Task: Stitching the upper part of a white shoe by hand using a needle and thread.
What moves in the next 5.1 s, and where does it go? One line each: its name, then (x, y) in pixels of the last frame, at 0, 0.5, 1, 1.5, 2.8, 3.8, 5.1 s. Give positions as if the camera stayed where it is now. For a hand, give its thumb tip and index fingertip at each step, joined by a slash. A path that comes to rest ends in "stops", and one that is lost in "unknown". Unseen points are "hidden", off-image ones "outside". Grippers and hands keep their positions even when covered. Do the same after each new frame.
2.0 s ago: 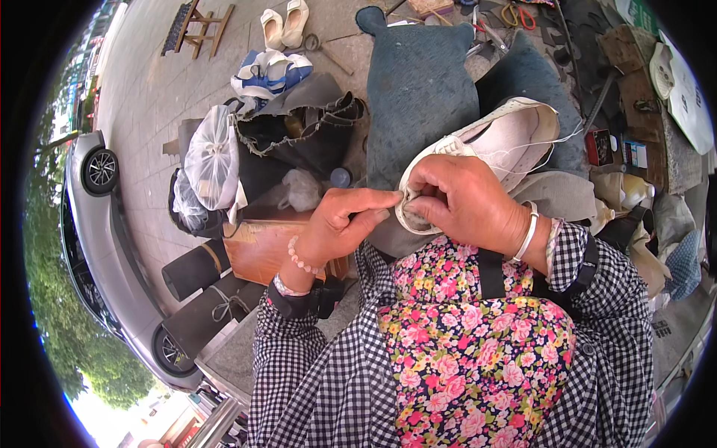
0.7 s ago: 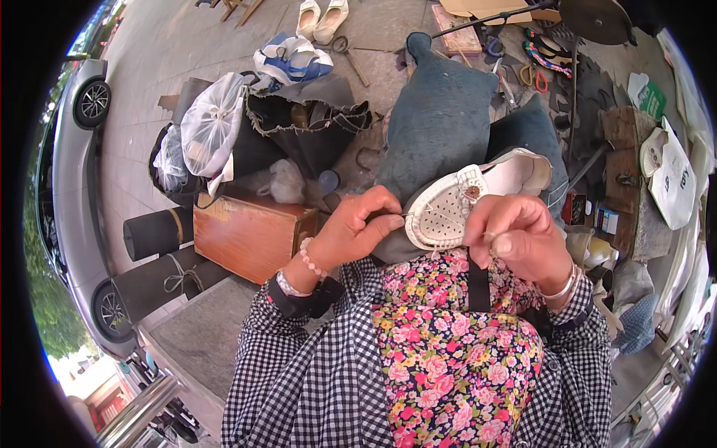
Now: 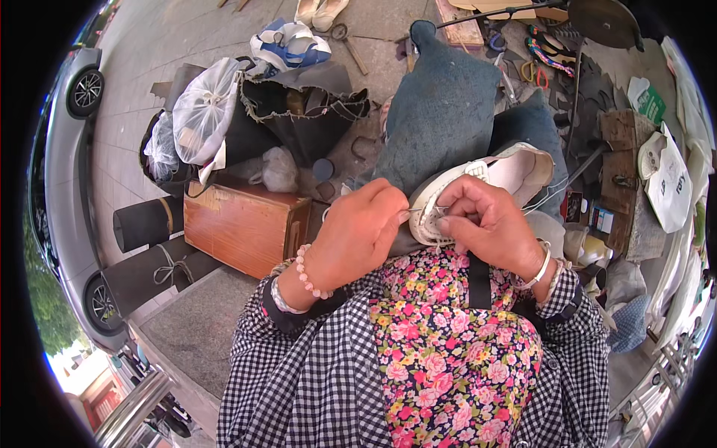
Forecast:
white perforated loafer: (477, 181) (474, 189) (453, 210) (470, 201) (483, 195) stops
stitching awl needle: (410, 211) (410, 209) (387, 217) (396, 230) (371, 210) (353, 193) (304, 192)
white thread: (437, 215) (439, 211) (554, 182) hidden (391, 194) (388, 206) (361, 191)
left hand: (404, 214)/(402, 207) (405, 212)/(380, 209) (384, 230)/(390, 218) (362, 245)/(386, 222) (388, 216)/(391, 224) (345, 189)/(365, 209) (291, 176)/(309, 193)
right hand: (448, 221)/(443, 216) (460, 222)/(451, 209) (461, 198)/(444, 177) (437, 230)/(427, 221) (439, 211)/(426, 196) (433, 214)/(421, 203) (429, 213)/(424, 203)

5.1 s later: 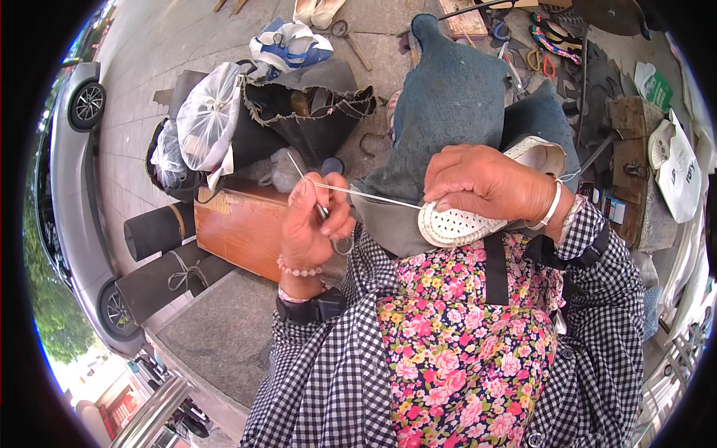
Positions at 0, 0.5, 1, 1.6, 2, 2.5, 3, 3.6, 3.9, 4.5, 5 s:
white perforated loafer: (491, 195) (488, 197) (483, 202) (483, 202) (481, 188) (476, 185) (482, 181) (484, 183) (482, 182) (487, 179) (495, 177)
stitching awl needle: (314, 196) (191, 223) (192, 181) (376, 221) (416, 220) (425, 219) (425, 219) (421, 219) (419, 219) (418, 212) (417, 207)
white thread: (370, 196) (307, 208) (292, 169) (552, 231) (516, 223) (459, 210) (464, 212) (464, 212) (460, 211) (540, 207) (544, 206)
left hand: (299, 180)/(318, 197) (180, 201)/(192, 207) (185, 190)/(187, 176) (368, 238)/(385, 212) (391, 244)/(411, 217) (383, 243)/(418, 218) (378, 246)/(413, 218) unknown
right hand: (440, 212)/(434, 202) (438, 209)/(437, 202) (393, 182)/(384, 187) (599, 229)/(595, 233) (487, 230)/(490, 213) (471, 218)/(470, 219) (467, 221)/(464, 214) (458, 223)/(460, 216) (454, 221)/(456, 214) (437, 214)/(440, 206) (440, 221)/(444, 205)

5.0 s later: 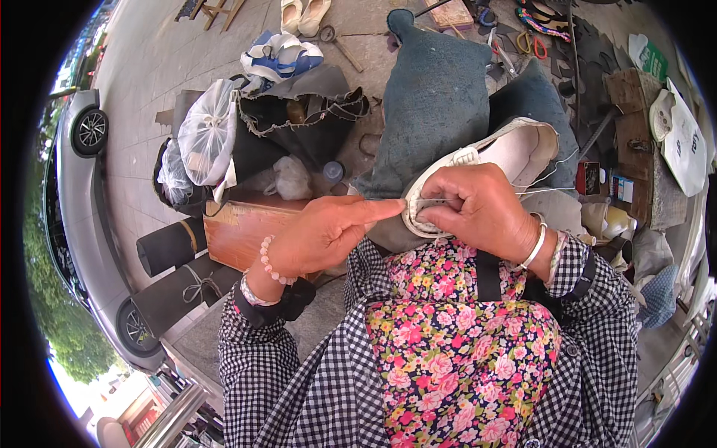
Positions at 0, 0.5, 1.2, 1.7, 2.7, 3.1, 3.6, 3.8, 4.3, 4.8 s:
stitching awl needle: (408, 202) (407, 201) (409, 198) (409, 201) (411, 203) (408, 203) (406, 205) (406, 206) (404, 211) (379, 211)
white thread: (538, 188) (541, 189) (540, 190) (537, 190) (538, 189) (462, 204) (455, 196) (442, 198) (444, 205) (469, 191)
left hand: (360, 225)/(398, 204) (368, 227)/(396, 207) (369, 225)/(394, 205) (378, 221)/(399, 204) (393, 218)/(410, 204) (387, 217)/(402, 204) (393, 212)/(403, 204) (395, 214)/(404, 206) (401, 213)/(395, 211) (389, 221)/(381, 212)
right hand: (431, 214)/(433, 197) (427, 213)/(430, 200) (423, 209)/(428, 193) (421, 208)/(426, 196) (426, 211)/(423, 198) (480, 211)/(474, 199) (470, 202)/(463, 200) (455, 203)/(443, 200) (456, 209)/(448, 204) (478, 188)/(466, 172)

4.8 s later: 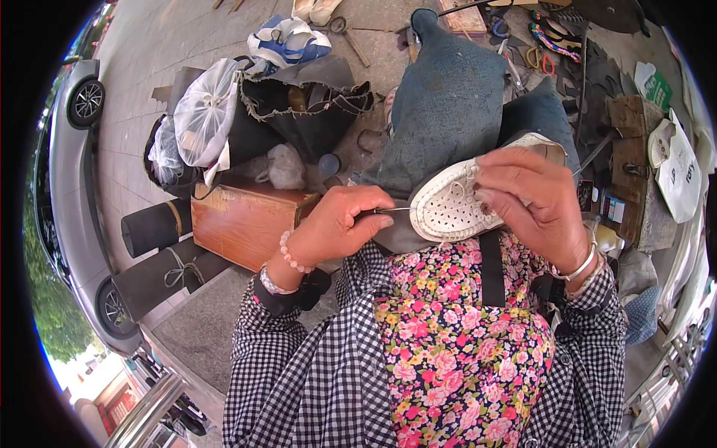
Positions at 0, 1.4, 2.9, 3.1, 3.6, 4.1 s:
white perforated loafer: (482, 188) (492, 191) stops
stitching awl needle: (383, 209) (327, 237) (353, 234) (349, 238) (346, 242) (336, 221)
white thread: (482, 199) (392, 228) (395, 234) (393, 235) (393, 238) (384, 222)
left hand: (393, 221)/(385, 211) (343, 258)/(347, 250) (375, 248)/(377, 242) (372, 254)/(371, 253) (374, 263)/(370, 259) (350, 226)/(357, 229)
right hand: (490, 197)/(481, 180) (446, 221)/(426, 214) (439, 213)/(426, 208) stops

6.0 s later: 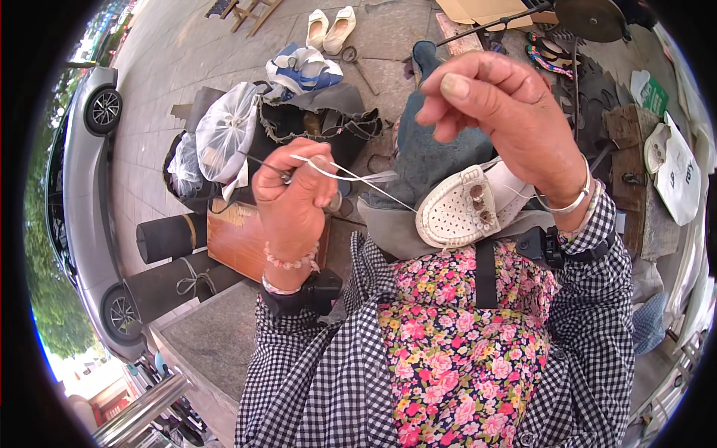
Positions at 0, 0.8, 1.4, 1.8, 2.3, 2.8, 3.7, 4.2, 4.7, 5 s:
stitching awl needle: (282, 175) (358, 152) (411, 227) (410, 228) (414, 226) (399, 230) (413, 222) (411, 226) stops
white thread: (353, 178) (591, 194) (517, 232) (447, 222) (442, 217) (540, 194) (535, 197) stops
left hand: (321, 164)/(325, 148) (345, 172)/(354, 148) (382, 252)/(408, 228) (377, 254)/(406, 229) (370, 256)/(405, 231) (378, 256)/(410, 223) (385, 249)/(405, 223) (382, 255)/(399, 233) (388, 248)/(406, 229) (388, 243)/(410, 225)
right hand: (448, 90)/(419, 91) (681, 162)/(678, 154) (490, 232)/(488, 216) (456, 229)/(458, 223) (453, 216)/(454, 217) (439, 206)/(444, 208) (435, 238)/(432, 219) (430, 233)/(431, 221) stops

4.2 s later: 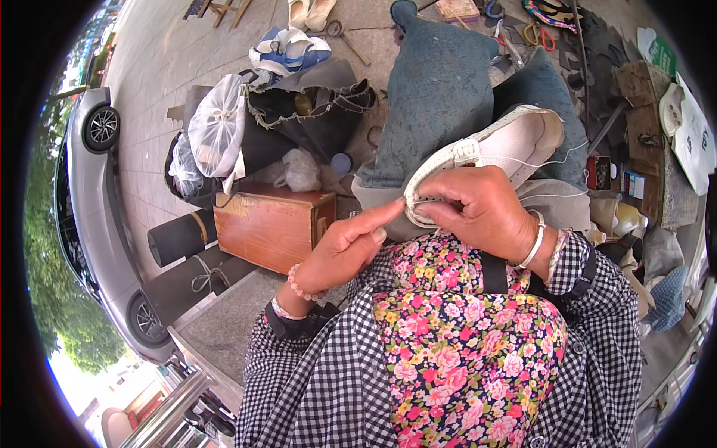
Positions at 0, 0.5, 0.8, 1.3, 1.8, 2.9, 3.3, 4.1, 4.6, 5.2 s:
white perforated loafer: (482, 161) (483, 160) (484, 159) (480, 157) (474, 162) (479, 160) (480, 161) (481, 174) (482, 169) (492, 177)
stitching awl needle: (409, 202) (409, 206) (411, 207) (412, 205) (408, 207) (408, 206) (409, 208) (394, 211) (396, 224) (323, 292)
white thread: (540, 164) (539, 162) (537, 162) (535, 160) (438, 222) (436, 197) (443, 199) (565, 147) (483, 192) (375, 247)
left hand: (379, 236)/(397, 210) (385, 228)/(402, 206) (385, 222)/(405, 202) (396, 220)/(408, 202) (404, 221)/(399, 207) (403, 216)/(401, 210) (407, 212)/(399, 213) (389, 220)/(388, 214) (373, 244)/(387, 228) (340, 285)/(356, 288)
right hand: (426, 210)/(426, 197) (425, 214)/(423, 198) (424, 214)/(426, 201) (424, 213)/(427, 199) (466, 241)/(460, 238) (453, 202)/(440, 194) (459, 202)/(447, 198) (440, 198)/(417, 189) (434, 208)/(423, 212) (442, 221)/(430, 224)

